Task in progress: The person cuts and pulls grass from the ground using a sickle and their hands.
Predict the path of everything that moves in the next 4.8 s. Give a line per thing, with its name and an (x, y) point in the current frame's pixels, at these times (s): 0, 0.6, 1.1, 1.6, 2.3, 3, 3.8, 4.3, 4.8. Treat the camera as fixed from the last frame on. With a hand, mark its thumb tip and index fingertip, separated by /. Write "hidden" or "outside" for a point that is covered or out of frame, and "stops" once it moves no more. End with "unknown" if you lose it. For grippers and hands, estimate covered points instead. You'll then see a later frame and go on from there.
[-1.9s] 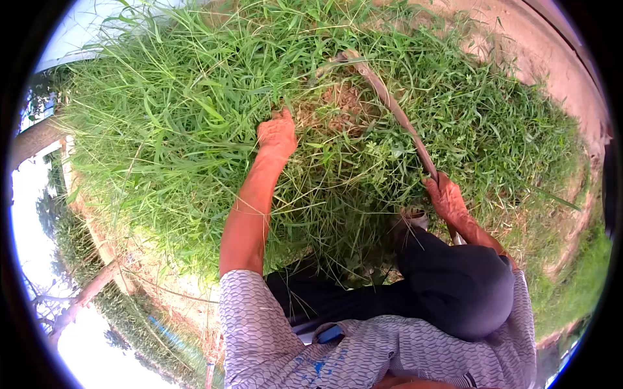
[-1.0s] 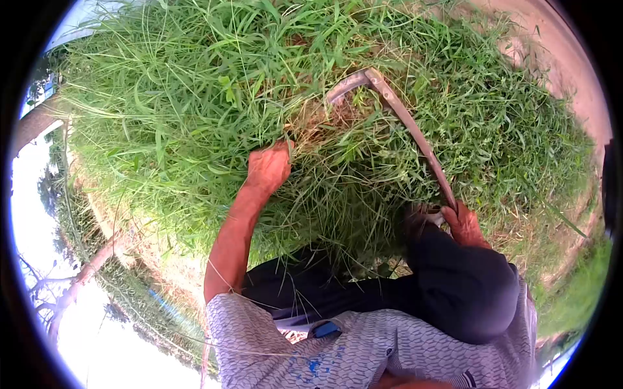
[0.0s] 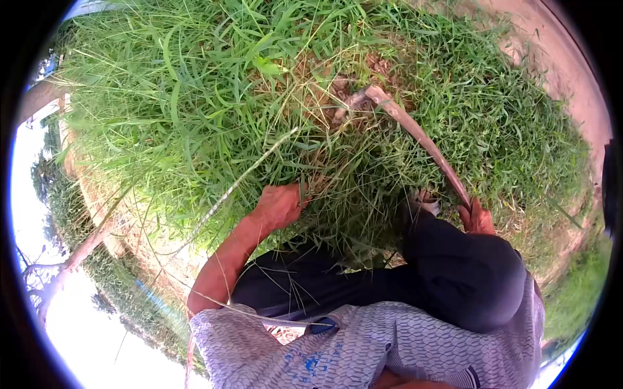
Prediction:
sickle with wooden handle: (411, 126) (445, 138) (448, 154) (440, 160) (437, 80) (483, 108) (475, 108) (491, 114) (501, 123)
bunch of grass with long seed stalks: (311, 183) (338, 158) (338, 163) (319, 208) hidden hidden hidden hidden hidden
handful of green grass: hidden hidden hidden hidden (302, 28) (353, 10) (246, 163) hidden hidden
left hand: (304, 201)/(303, 189) (357, 171)/(340, 120) (329, 166)/(325, 165) (307, 226)/(309, 217) (259, 181)/(261, 165) (366, 27)/(347, 19) (257, 182)/(255, 175) (346, 76)/(330, 38) (424, 38)/(393, 23)
right hand: (456, 211)/(465, 209) (471, 230)/(480, 232) (475, 232)/(482, 232) (477, 235)/(482, 238) (462, 185)/(464, 189) (471, 207)/(470, 217) (463, 197)/(462, 202) (467, 204)/(466, 214) (469, 203)/(466, 210)

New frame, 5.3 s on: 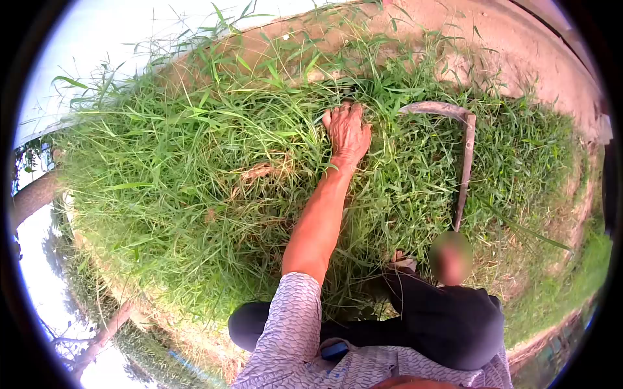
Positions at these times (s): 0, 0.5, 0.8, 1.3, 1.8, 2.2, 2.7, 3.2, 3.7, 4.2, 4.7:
sickle with wooden handle: (468, 152) (465, 149) (462, 144) (446, 138) (448, 141) (451, 141) (449, 142) (450, 141) (448, 141) (441, 139) (389, 111)
handful of green grass: (347, 103) (353, 191) (210, 284) hidden hidden hidden hidden hidden hidden hidden hidden
handful of green grass: hidden hidden hidden (261, 116) (271, 104) (319, 150) (290, 95) (285, 89) (287, 113) (196, 282) hidden
left hand: (364, 122)/(356, 106) (329, 208)/(342, 194) (224, 293)/(221, 285) (280, 148)/(264, 126) (288, 123)/(285, 111) (311, 171)/(318, 156) (311, 113)/(301, 98) (304, 106)/(292, 92) (295, 123)/(288, 121) (209, 293)/(202, 287) (226, 180)/(205, 170)
right hand: (442, 254)/(441, 244) (444, 252)/(446, 245) (443, 250)/(444, 248) (444, 243)/(447, 234) (442, 240)/(443, 243) (442, 242)/(443, 243) (444, 241)/(447, 241) (442, 243)/(444, 245) (443, 238)/(444, 240) (445, 240)/(445, 247) (416, 210)/(421, 216)

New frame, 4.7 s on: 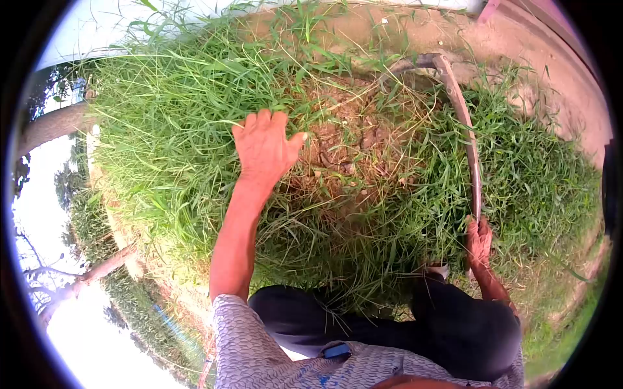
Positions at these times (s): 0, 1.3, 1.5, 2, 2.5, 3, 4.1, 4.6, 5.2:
sickle with wooden handle: (464, 118) (458, 122) (460, 121) (459, 119) (392, 91) (426, 165) (397, 178) (317, 136) (359, 78)
bunch of long green grass: (277, 83) (277, 98) (269, 116) (218, 179) hidden hidden hidden hidden hidden
left hand: (301, 136)/(279, 121) (280, 101)/(273, 111) (264, 124)/(265, 127) (211, 183)/(222, 178) (231, 152)/(193, 140) (280, 150)/(279, 146) (259, 161)/(266, 154) (222, 199)/(223, 199) (284, 108)/(269, 78)
right hand: (469, 218)/(470, 226) (469, 216)/(473, 223) (469, 216)/(473, 222) (468, 217)/(471, 223) (429, 187)/(440, 191) (450, 257)/(458, 257) (429, 277)/(442, 281) (372, 265)/(395, 275) (399, 177)/(420, 182)

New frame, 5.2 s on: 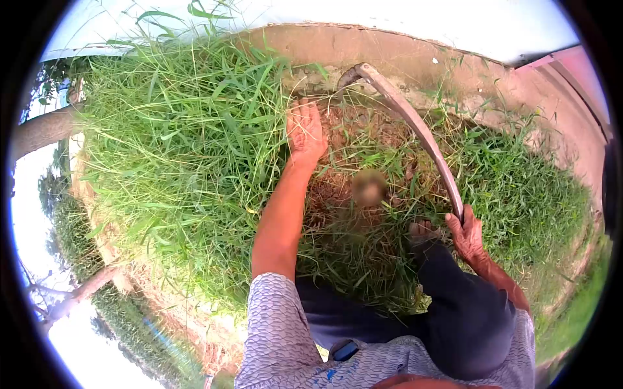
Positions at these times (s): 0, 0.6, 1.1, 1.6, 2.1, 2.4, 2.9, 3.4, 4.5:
sickle with wooden handle: (412, 118) (360, 106) (364, 100) (381, 125) (384, 135) (371, 136) (383, 149) (387, 136) (364, 154)
bunch of long green grass: (290, 102) (277, 120) (260, 150) (273, 163) (285, 170) (288, 173) (257, 210) hidden hidden
grass clump with brown roots: hidden hidden hidden hidden hidden hidden hidden (285, 150) (280, 189)
left hand: (325, 135)/(311, 102) (286, 132)/(284, 131) (271, 164)/(265, 165) (287, 179)/(279, 175) (298, 181)/(292, 182) (295, 185)/(289, 189) (265, 224)/(259, 223) (315, 176)/(286, 151) (292, 192)/(293, 196)
right hand: (447, 215)/(460, 216) (422, 172)/(433, 168) (425, 174)/(436, 173) (437, 196)/(445, 195) (431, 209)/(440, 211) (413, 201)/(423, 202) (428, 224)/(433, 232) (437, 214)/(448, 213) (415, 221)/(421, 230)

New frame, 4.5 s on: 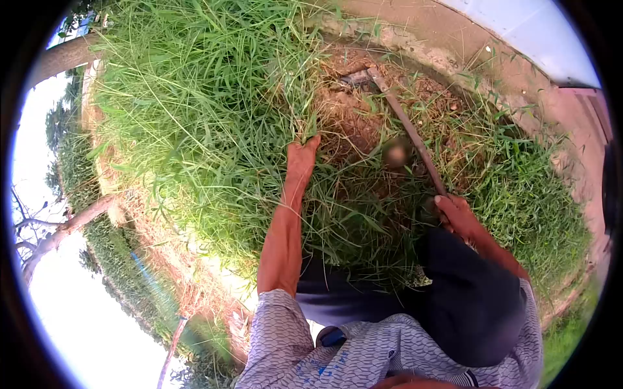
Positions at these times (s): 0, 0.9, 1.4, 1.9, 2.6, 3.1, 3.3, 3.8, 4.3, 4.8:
sickle with wooden handle: (401, 115) (383, 124) (389, 141) (383, 134) (423, 162) (410, 169) (394, 166) (441, 189) (437, 124) (443, 128)
grass clump with brown roots: (305, 129) (280, 169) (259, 211) (207, 181) hidden hidden hidden hidden hidden hidden
grass clump with brown roots: hidden hidden hidden (295, 154) (306, 167) (307, 177) (301, 187) (242, 220) hidden hidden
left hand: (318, 135)/(317, 139) (290, 171)/(289, 166) (251, 231)/(257, 227) (201, 200)/(169, 191) (324, 181)/(321, 181) (325, 194)/(323, 193) (315, 210)/(316, 208) (251, 242)/(255, 233) (306, 135)/(280, 113) (294, 105)/(296, 111)
right hand: (438, 196)/(440, 208) (437, 201)/(444, 204) (449, 221)/(452, 222) (444, 207)/(454, 207) (476, 235)/(483, 232) (465, 242)/(472, 242) (457, 240)/(464, 238) (486, 248)/(492, 248) (470, 214)/(476, 220) (465, 219)/(470, 215)

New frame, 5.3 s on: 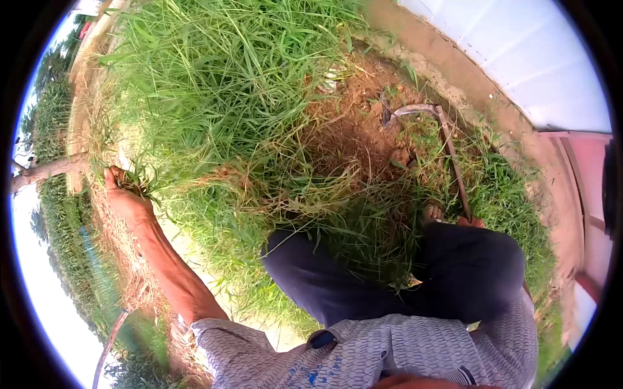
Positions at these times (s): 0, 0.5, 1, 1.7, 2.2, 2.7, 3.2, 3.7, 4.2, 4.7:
sickle with wooden handle: (451, 148) (466, 115) (455, 130) (437, 90) stops
crumpled silvery plastic wrapper: (329, 81) (329, 81) (329, 81) (326, 83) (395, 83) (398, 113) stops
small tuft of grass: (131, 178) (173, 179) hidden hidden hidden hidden hidden hidden hidden hidden
bunch of tall leafy grass: hidden hidden hidden hidden hidden hidden (351, 43) (318, 64) (331, 40) (326, 36)
left hand: (103, 170)/(116, 170) (177, 183)/(175, 184) (239, 175)/(221, 153) (286, 193)/(269, 180) (285, 189)/(268, 178) (288, 188)/(266, 177) (289, 184)/(269, 178) (284, 188)/(268, 174) (287, 186)/(272, 180) (287, 180)/(273, 167)
right hand: (464, 224)/(469, 227) (504, 184)/(515, 188) (467, 181)/(469, 181) (325, 78)/(335, 81) (400, 85)/(415, 74) (443, 94)/(455, 104) (341, 80)/(353, 50) (320, 89)/(324, 95) (334, 65)/(335, 49) (322, 40)/(321, 39)

